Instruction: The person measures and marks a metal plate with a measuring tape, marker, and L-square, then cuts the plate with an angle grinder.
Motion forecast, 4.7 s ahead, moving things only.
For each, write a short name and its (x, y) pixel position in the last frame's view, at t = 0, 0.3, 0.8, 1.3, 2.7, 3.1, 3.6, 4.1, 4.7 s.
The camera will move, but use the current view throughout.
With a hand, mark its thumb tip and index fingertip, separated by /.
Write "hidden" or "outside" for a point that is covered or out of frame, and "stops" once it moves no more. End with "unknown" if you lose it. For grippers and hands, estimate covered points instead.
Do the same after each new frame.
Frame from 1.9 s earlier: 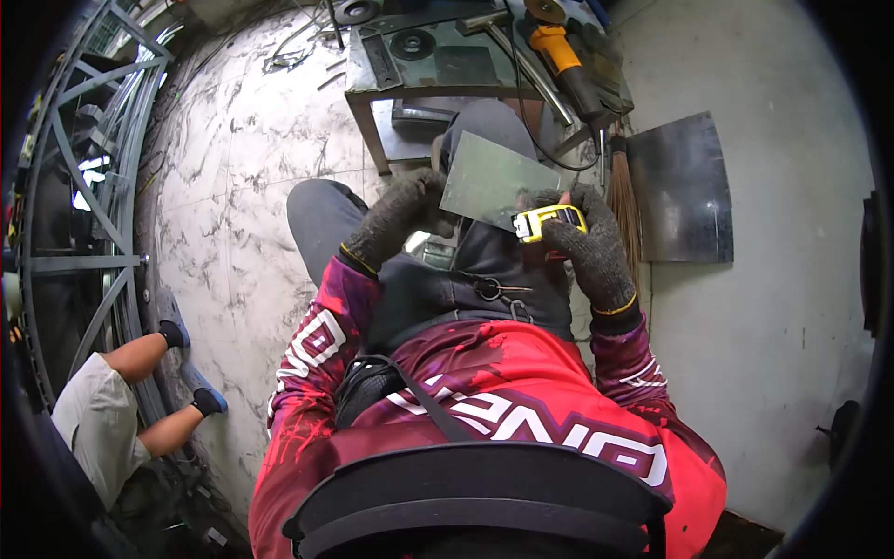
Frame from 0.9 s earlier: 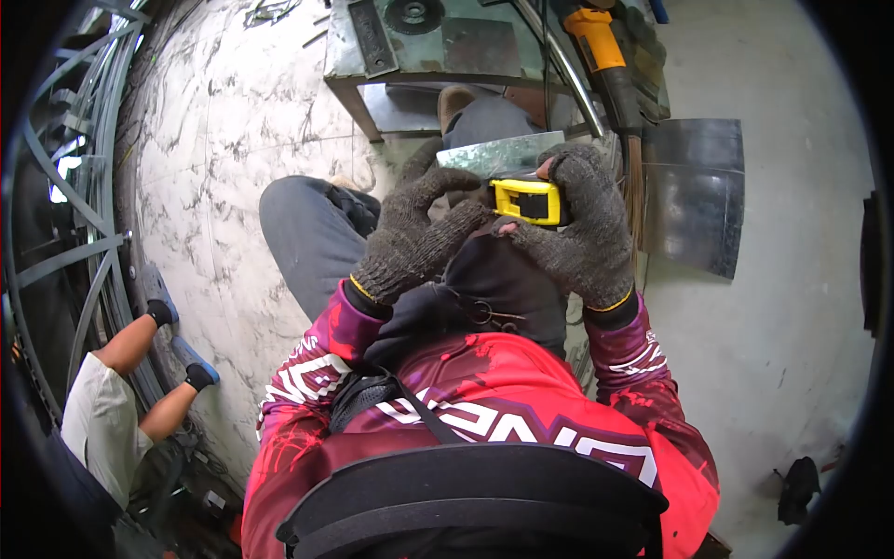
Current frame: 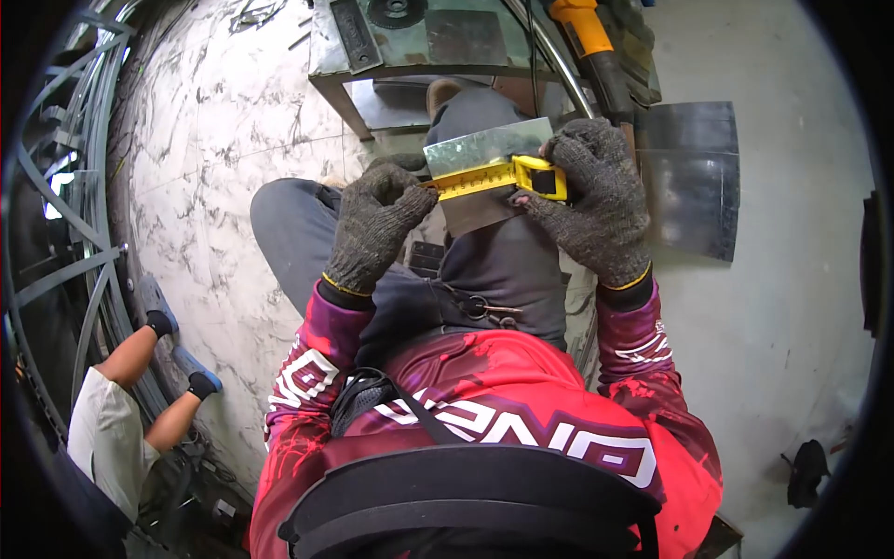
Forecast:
small shiny metal plate: (492, 175) (495, 175) (476, 171) (472, 165) (461, 158) (465, 147) (480, 177) (486, 179) (491, 181)
yellow and black tape measure: (541, 179) (581, 164) (570, 162) (569, 148) (564, 128) (566, 117) (581, 153) (579, 138) (581, 136)
left hand: (426, 192)/(418, 198) (442, 193)/(430, 194) (424, 184)/(422, 168) (411, 174)/(414, 155) (421, 156)/(411, 126) (426, 146)/(414, 115) (440, 171)/(433, 148) (438, 162)/(428, 140) (434, 166)/(433, 156)
right hand: (532, 197)/(548, 153) (566, 182)/(588, 136) (559, 183)/(580, 137) (555, 170)/(574, 121) (543, 152)/(566, 101) (545, 142)/(570, 93) (560, 178)/(587, 128) (556, 163)/(585, 111) (559, 162)/(587, 107)

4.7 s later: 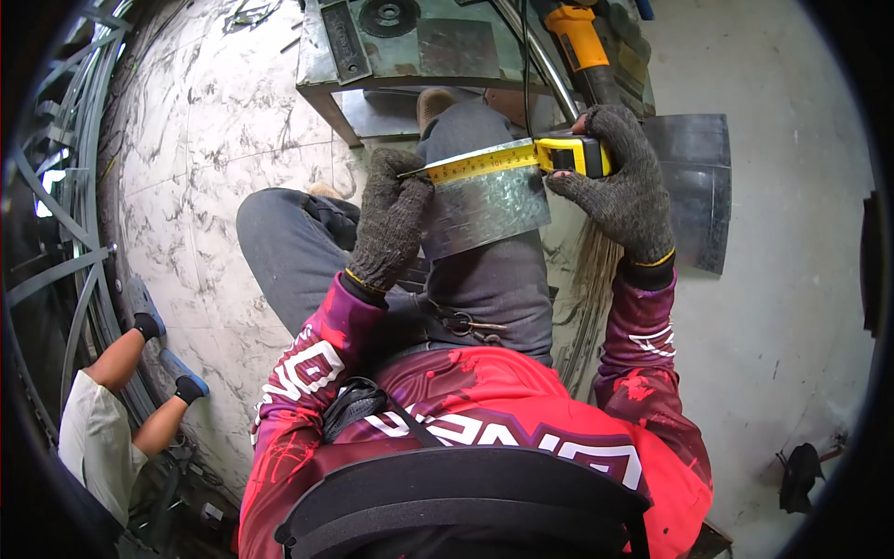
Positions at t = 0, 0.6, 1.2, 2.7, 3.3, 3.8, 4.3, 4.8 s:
small shiny metal plate: (479, 200) (473, 200) (458, 196) stops
yellow and black tape measure: (573, 157) (573, 161) (561, 158) (563, 150) (549, 151) stops
white marker pen: hidden hidden hidden hidden hidden hidden (614, 38) (592, 12)
left hand: (421, 183)/(420, 173) (422, 172)/(422, 161) (408, 168)/(408, 151) (406, 169)/(406, 164) (398, 168)/(400, 168) (403, 166)/(401, 168) (403, 169)/(403, 170) (407, 172)/(406, 170)
right hand: (549, 183)/(580, 128) (546, 186)/(581, 132) (540, 184)/(567, 129) (559, 174)/(591, 113) (569, 109)/(608, 97) (588, 68)/(601, 58) (599, 42)/(618, 40) (591, 20)/(594, 10)

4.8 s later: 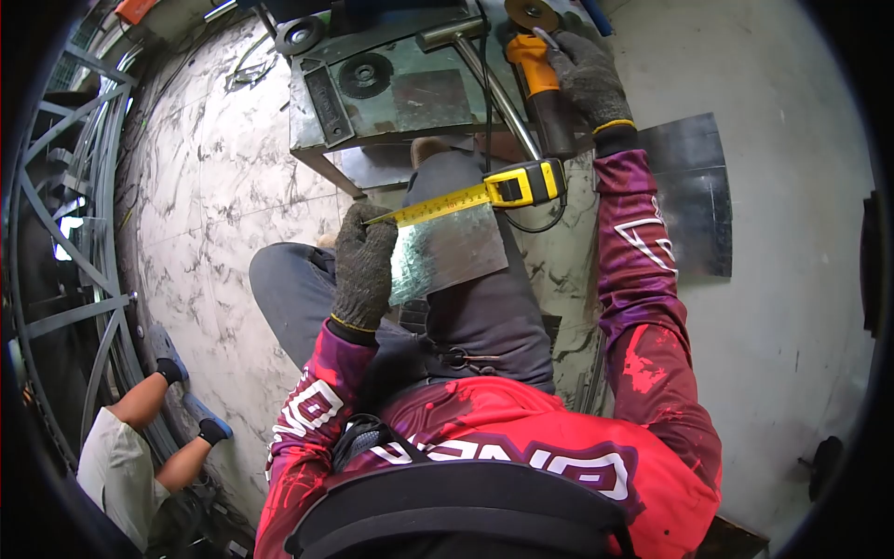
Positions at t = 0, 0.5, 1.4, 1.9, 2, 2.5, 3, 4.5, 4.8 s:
white marker pen: (549, 41) hidden hidden (669, 138) (592, 211) (576, 258) (563, 192) (513, 258) (508, 259)
right hand: (547, 49)/(552, 38) (464, 79)/(464, 64) (482, 61)/(467, 46) (649, 156)/(655, 141) (603, 231)/(604, 214) (544, 257)/(560, 221) (517, 196)/(553, 157) (475, 248)/(484, 228) (468, 250)/(475, 238)

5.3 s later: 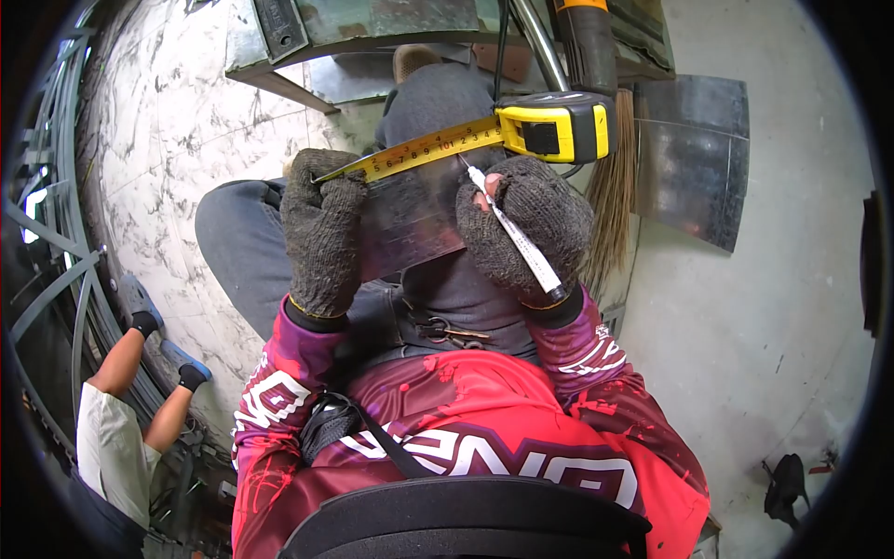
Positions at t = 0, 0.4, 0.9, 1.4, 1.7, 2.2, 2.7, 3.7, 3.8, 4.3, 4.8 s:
small shiny metal plate: (411, 204) (410, 203) (411, 204) (411, 205) (411, 203) (411, 205) (408, 205) (429, 202) (430, 201) (418, 196) (420, 193)
white marker pen: (513, 228) (512, 228) (514, 230) (513, 229) (512, 227) (511, 228) (507, 228) (638, 270) (690, 250) (614, 159) (609, 165)
right hand: (459, 208)/(471, 198) (454, 215)/(463, 194) (462, 221)/(470, 195) (476, 213)/(475, 186) (460, 216)/(465, 191) (453, 224)/(454, 190) (452, 217)/(455, 192) (619, 222)/(631, 201) (659, 190)/(688, 176) (535, 141)/(606, 97) (544, 143)/(611, 109)

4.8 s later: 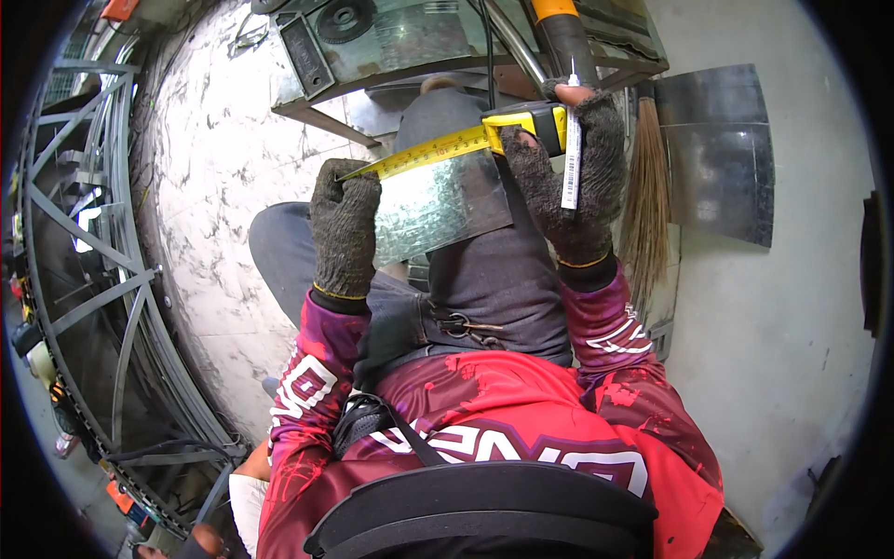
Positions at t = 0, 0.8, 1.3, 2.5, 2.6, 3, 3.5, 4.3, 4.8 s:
small shiny metal plate: (432, 197) (432, 198) (433, 207) (416, 167) (416, 159) (418, 165) (429, 171) (438, 165) (441, 166)
yellow and black tape measure: (529, 130) (527, 130) (533, 146) (470, 188) (471, 184) (479, 193) (499, 194) (497, 198) (562, 189)
white marker pen: (573, 143) (571, 141) (573, 159) (535, 193) (531, 193) (529, 212) (539, 214) (524, 223) (602, 207)
left hand: (372, 178)/(369, 175) (374, 177)/(371, 173) (373, 186)/(366, 155) (398, 204)/(344, 150) (405, 214)/(383, 167) (428, 213)/(423, 193) (388, 219)/(380, 223) (400, 201)/(405, 181) (395, 216)/(405, 196)
right hand: (514, 134)/(562, 92) (498, 149)/(566, 93) (498, 155)/(565, 111) (459, 205)/(521, 144) (455, 208)/(518, 146) (438, 230)/(510, 161) (474, 217)/(528, 170) (463, 222)/(509, 177) (538, 201)/(596, 160)

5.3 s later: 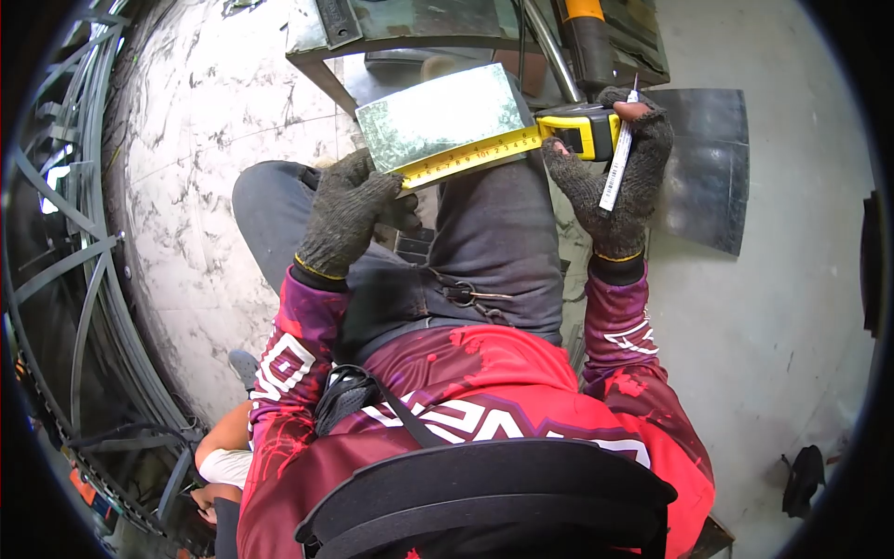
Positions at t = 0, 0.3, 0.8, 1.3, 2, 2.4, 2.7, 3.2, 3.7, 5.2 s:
white marker pen: (620, 150) (611, 158) (617, 155) (612, 152) (610, 142) (617, 142) (617, 148) (617, 159) (589, 233) (540, 223)
left hand: (395, 175)/(404, 160) (394, 172)/(406, 160) (401, 164)/(408, 147) (408, 175)/(407, 139) (406, 174)/(409, 145) (404, 170)/(410, 141) (405, 173)/(409, 143) (404, 167)/(411, 147) (409, 163)/(411, 143) (407, 168)/(402, 133)
right hand: (553, 146)/(614, 106) (550, 152)/(609, 112) (550, 161)/(609, 112) (547, 159)/(605, 109) (550, 144)/(600, 102) (574, 133)/(606, 98) (570, 132)/(606, 101) (569, 147)/(613, 112) (547, 225)/(560, 198) (502, 208)/(515, 196)

